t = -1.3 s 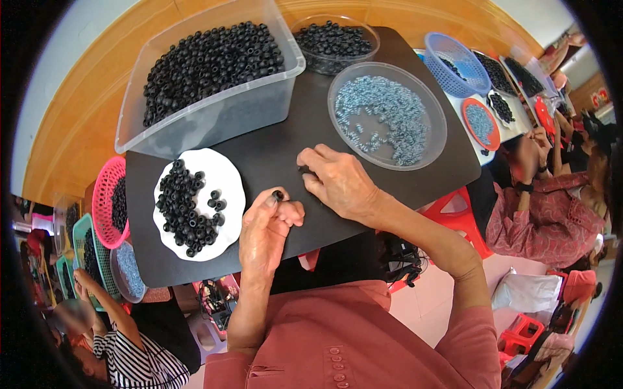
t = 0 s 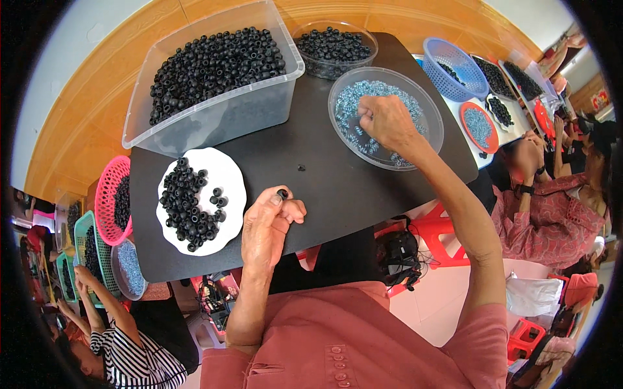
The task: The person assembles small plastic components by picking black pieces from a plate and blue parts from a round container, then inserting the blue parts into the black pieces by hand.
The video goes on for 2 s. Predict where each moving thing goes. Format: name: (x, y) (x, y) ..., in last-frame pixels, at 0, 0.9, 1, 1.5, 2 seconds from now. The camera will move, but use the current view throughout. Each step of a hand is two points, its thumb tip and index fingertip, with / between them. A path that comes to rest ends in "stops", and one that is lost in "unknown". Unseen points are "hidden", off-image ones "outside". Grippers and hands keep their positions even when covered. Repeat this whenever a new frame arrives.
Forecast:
small blue plastic insert: hidden (363, 116) (363, 116) (310, 175) (292, 194)
left hand: (274, 198)/(291, 194) (277, 200)/(293, 194) (278, 199)/(294, 194) (283, 197)/(297, 192) (287, 196)/(300, 188)
right hand: (366, 118)/(367, 114) (372, 119)/(371, 115) (371, 120)/(369, 114) (320, 178)/(320, 168) (302, 199)/(306, 190)

